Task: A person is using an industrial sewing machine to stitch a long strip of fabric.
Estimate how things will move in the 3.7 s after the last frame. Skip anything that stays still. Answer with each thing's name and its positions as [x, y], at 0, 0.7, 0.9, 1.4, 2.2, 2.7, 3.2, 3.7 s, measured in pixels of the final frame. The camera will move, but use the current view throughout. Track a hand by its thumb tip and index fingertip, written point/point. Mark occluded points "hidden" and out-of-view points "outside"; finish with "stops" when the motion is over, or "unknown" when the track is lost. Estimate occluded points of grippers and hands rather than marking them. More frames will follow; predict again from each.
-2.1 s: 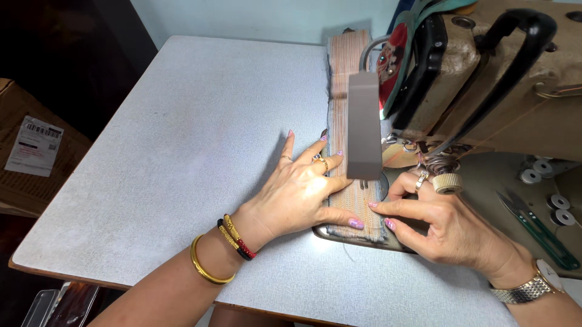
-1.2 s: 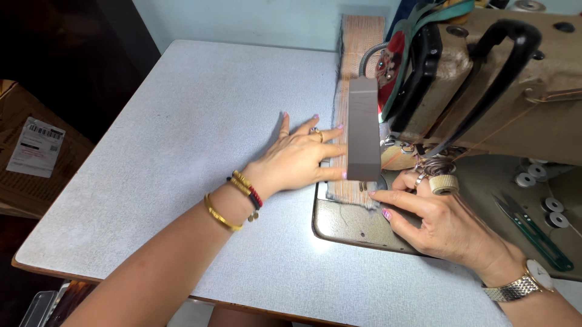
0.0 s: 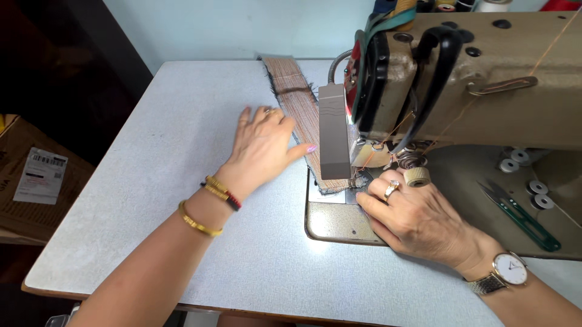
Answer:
long orange-stitched denim strip: [298, 104] [214, 168] [178, 239] [353, 270] [357, 276] [364, 271] stops
left hand: [314, 149]/[290, 135] [295, 183]/[264, 180] [280, 221]/[255, 223] [330, 319]/[336, 245] outside/[337, 263] [353, 316]/[348, 234] [354, 309]/[347, 230] [353, 308]/[348, 231]
right hand: [369, 206]/[367, 200] [354, 223]/[350, 208] [365, 218]/[366, 212] [387, 200]/[369, 195] [373, 214]/[364, 203] [380, 204]/[370, 194] [380, 200]/[368, 190] [381, 200]/[368, 189]

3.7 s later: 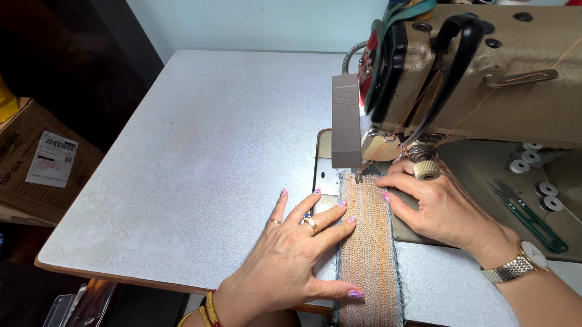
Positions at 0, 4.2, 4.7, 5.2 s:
long orange-stitched denim strip: [369, 259] [264, 234] [259, 184] [219, 139]
green thread snips: [527, 218] [527, 218] [527, 218] [486, 224]
left hand: [356, 297]/[353, 222] [268, 225]/[279, 225] [251, 164]/[248, 178] [290, 224]/[293, 193]

